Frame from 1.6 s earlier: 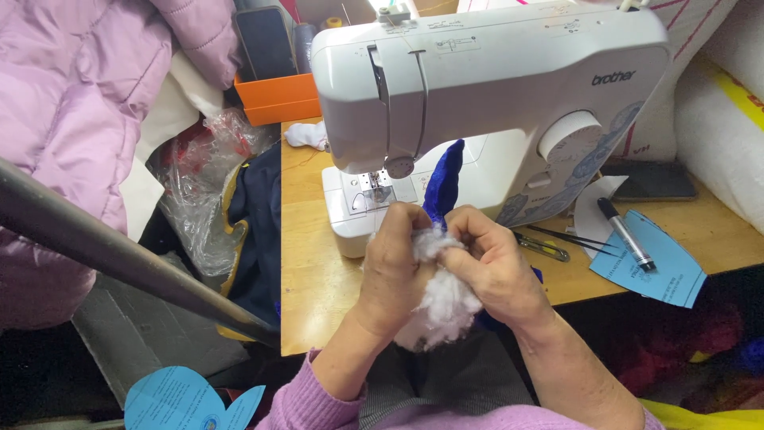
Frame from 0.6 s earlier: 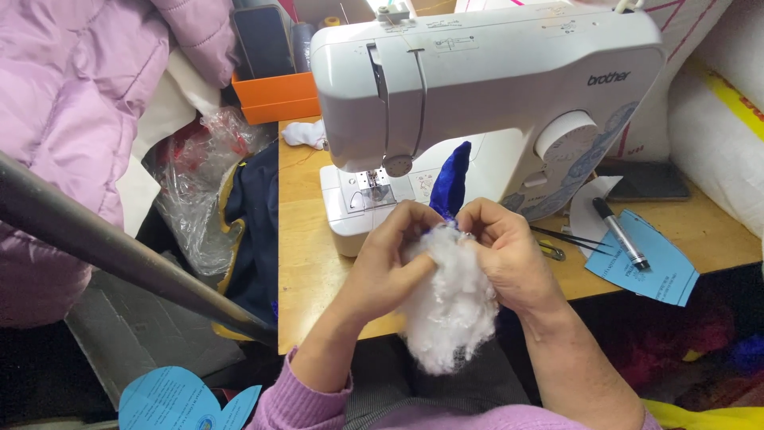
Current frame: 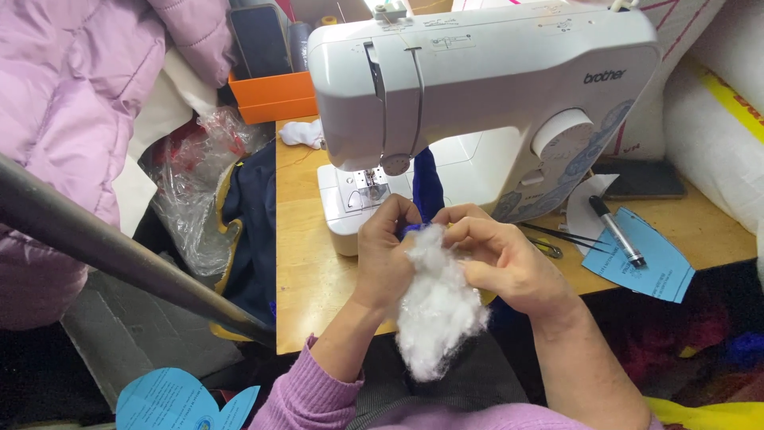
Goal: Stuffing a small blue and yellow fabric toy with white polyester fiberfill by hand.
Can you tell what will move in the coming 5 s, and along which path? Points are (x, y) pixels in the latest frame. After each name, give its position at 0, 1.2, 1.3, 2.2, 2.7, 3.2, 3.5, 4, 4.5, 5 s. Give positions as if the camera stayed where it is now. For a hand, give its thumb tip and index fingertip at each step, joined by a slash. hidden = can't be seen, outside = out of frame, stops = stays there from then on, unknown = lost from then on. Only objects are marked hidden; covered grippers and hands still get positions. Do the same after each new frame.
blue and yellow fabric toy: (427, 197) (437, 202) (441, 203) (446, 209) (446, 216) (437, 214) (444, 207) (435, 218) (444, 218) (445, 216)
large wad of white fiberfill: (437, 303) (464, 289) (464, 298) (456, 297) (462, 311) (445, 300) (461, 289) (432, 299) (461, 309) (430, 309)
left hand: (426, 231)/(421, 227) (444, 259)/(447, 234) (458, 280)/(443, 237) (436, 260)/(448, 244) (464, 277)/(465, 249) (443, 248)/(423, 247) (459, 260)/(451, 244) (441, 246)/(420, 249) (450, 264)/(453, 251) (436, 252)/(433, 240)
right hand: (463, 276)/(442, 259) (449, 245)/(457, 231) (446, 257)/(466, 233) (462, 263)/(469, 256) (475, 266)/(459, 235) (450, 272)/(446, 235) (447, 251)/(473, 251) (451, 264)/(445, 246) (454, 251)/(467, 248) (445, 252)/(452, 266)

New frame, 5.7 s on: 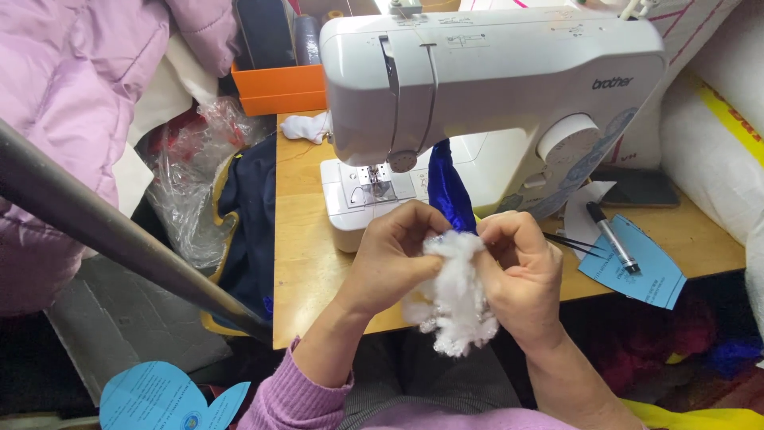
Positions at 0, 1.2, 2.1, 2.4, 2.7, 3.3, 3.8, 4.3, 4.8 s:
blue and yellow fabric toy: (452, 203) (461, 200) (459, 199) (471, 200) (454, 200) (461, 227) (452, 287) (460, 312) (436, 300)
large wad of white fiberfill: (456, 293) (489, 295) (495, 275) (507, 268) (455, 272) (509, 298) (536, 330) (521, 331) (500, 297)
left hand: (444, 262)/(449, 226) (471, 268)/(465, 216) (462, 246)/(474, 230) (489, 280)/(490, 248) (473, 247)/(440, 232) (477, 297)/(505, 283) (460, 280)/(463, 249) (484, 300)/(481, 268) (440, 266)/(439, 243)
right hand: (468, 237)/(483, 245) (505, 272)/(473, 280) (465, 249)/(482, 229) (470, 240)/(505, 226) (479, 262)/(465, 233) (496, 247)/(507, 253) (479, 294)/(484, 228) (470, 265)/(491, 241) (497, 280)/(481, 256)

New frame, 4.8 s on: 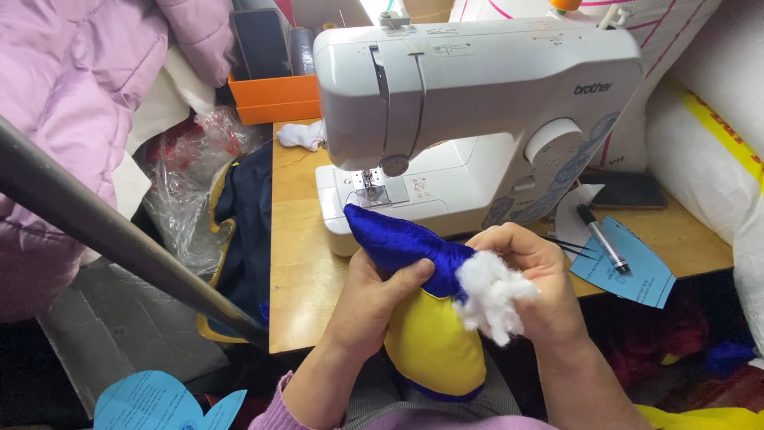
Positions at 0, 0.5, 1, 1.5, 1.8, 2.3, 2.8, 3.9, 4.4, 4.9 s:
blue and yellow fabric toy: (427, 299) (394, 297) (389, 295) (397, 327) (398, 330) (405, 321) (411, 307) (411, 312) (401, 317) (408, 325)
large wad of white fiberfill: (489, 294) (435, 256) (438, 246) (396, 257) (379, 257) (376, 264) (391, 254) (387, 256) (372, 261) (375, 267)
left hand: (431, 264)/(430, 243) (393, 236)/(386, 218) (399, 250)/(381, 202) (394, 276)/(389, 254) (393, 272)/(348, 218) (388, 279)/(382, 252) (385, 280)/(388, 242) (382, 272)/(392, 271) (375, 270)/(358, 235) (379, 283)/(383, 266)
right hand: (485, 278)/(471, 255) (474, 262)/(471, 236) (432, 260)/(411, 262) (434, 249)/(396, 235) (403, 268)/(405, 236) (405, 264)/(415, 251) (416, 235)/(424, 223) (406, 251)/(419, 242) (397, 259)/(407, 247) (387, 267)/(393, 261)

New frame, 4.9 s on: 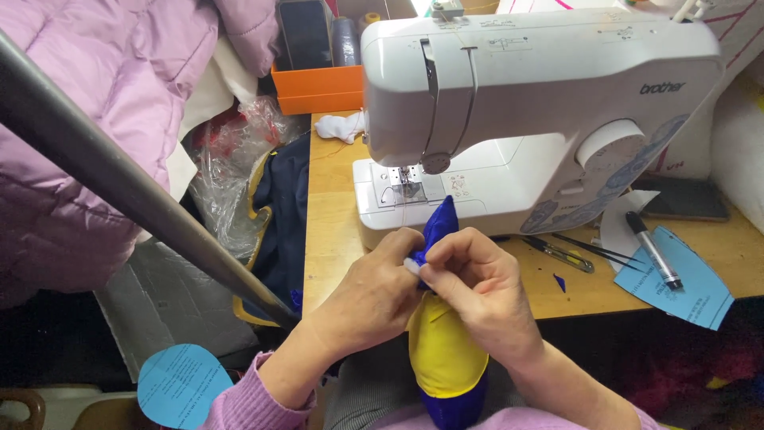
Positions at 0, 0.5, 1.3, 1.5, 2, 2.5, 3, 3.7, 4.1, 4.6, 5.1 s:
blue and yellow fabric toy: (444, 328) (452, 304) (466, 302) (472, 301) (465, 301) (456, 303) (451, 327) (420, 308) (417, 316) (384, 283) (399, 311)
large wad of white fiberfill: (412, 266) (407, 244) (425, 263) (417, 274) (400, 283) (396, 278) (395, 270) hidden hidden hidden hidden
left hand: (415, 283)/(419, 266) (389, 274)/(393, 237) (440, 316)/(424, 305) (424, 324)/(423, 324) (426, 299)/(412, 287) (417, 297)/(415, 279) (401, 286)/(408, 279) (383, 243)/(390, 239) (351, 230)/(359, 233) (328, 179)/(329, 175) (315, 240)/(327, 228)
right hand: (425, 269)/(433, 263) (462, 277)/(522, 172) (457, 301)/(508, 204) (464, 294)/(519, 201) (461, 295)/(546, 220) (447, 299)/(518, 233) (454, 290)/(476, 200) (466, 289)/(459, 193) (413, 350)/(392, 295) (443, 273)/(381, 271) (444, 366)/(396, 286)

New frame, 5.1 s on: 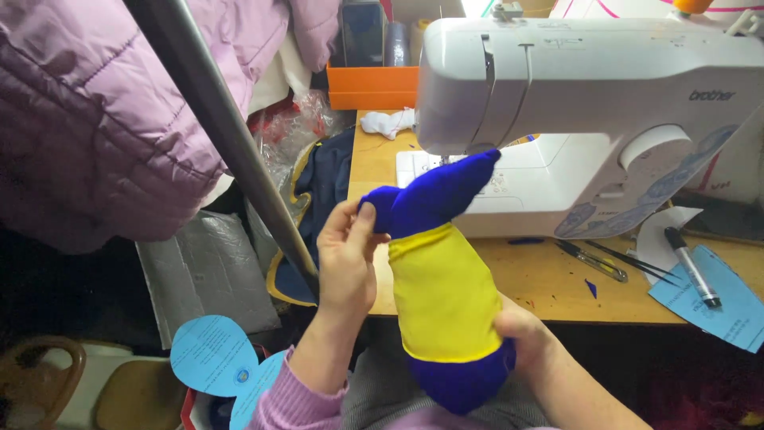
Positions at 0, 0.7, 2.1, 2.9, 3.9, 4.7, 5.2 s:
blue and yellow fabric toy: (439, 277) (479, 334) (484, 322) (488, 344) (424, 245) hidden hidden
large wad of white fiberfill: hidden (438, 312) (447, 267) (440, 267) hidden hidden hidden
left hand: (367, 207)/(377, 199) (446, 310)/(437, 299) (474, 314)/(459, 297) (453, 307)/(451, 303) (214, 256)/(229, 242) (288, 201)/(287, 195) (304, 188)/(310, 189)
right hand: (481, 324)/(437, 255) (483, 359)/(483, 313) (505, 318)/(493, 273) (517, 321)/(492, 274) (432, 219)/(424, 228) (464, 234)/(477, 254) (444, 225)/(459, 234)

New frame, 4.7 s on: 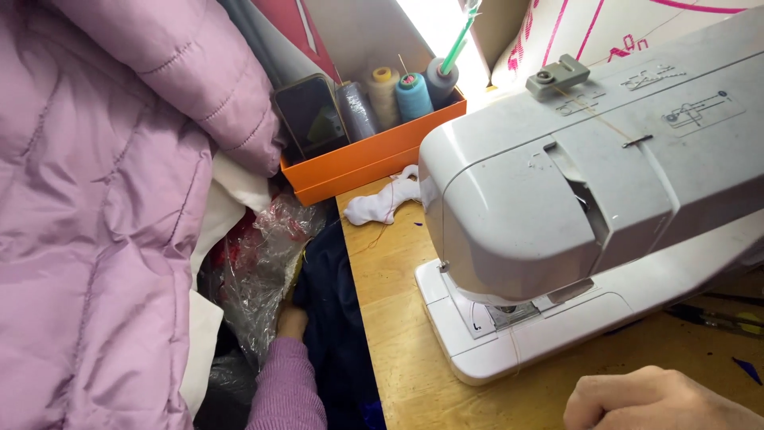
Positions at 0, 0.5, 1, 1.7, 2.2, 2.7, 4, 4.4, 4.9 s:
small tuft of white fiberfill: hidden hidden (279, 323) outside outside outside outside outside outside
left hand: (292, 309)/(288, 300) (304, 287)/(310, 284) (284, 340)/(281, 337) outside outside outside outside outside outside
right hand: outside (535, 396)/(561, 402) (582, 414)/outside outside outside outside outside outside outside

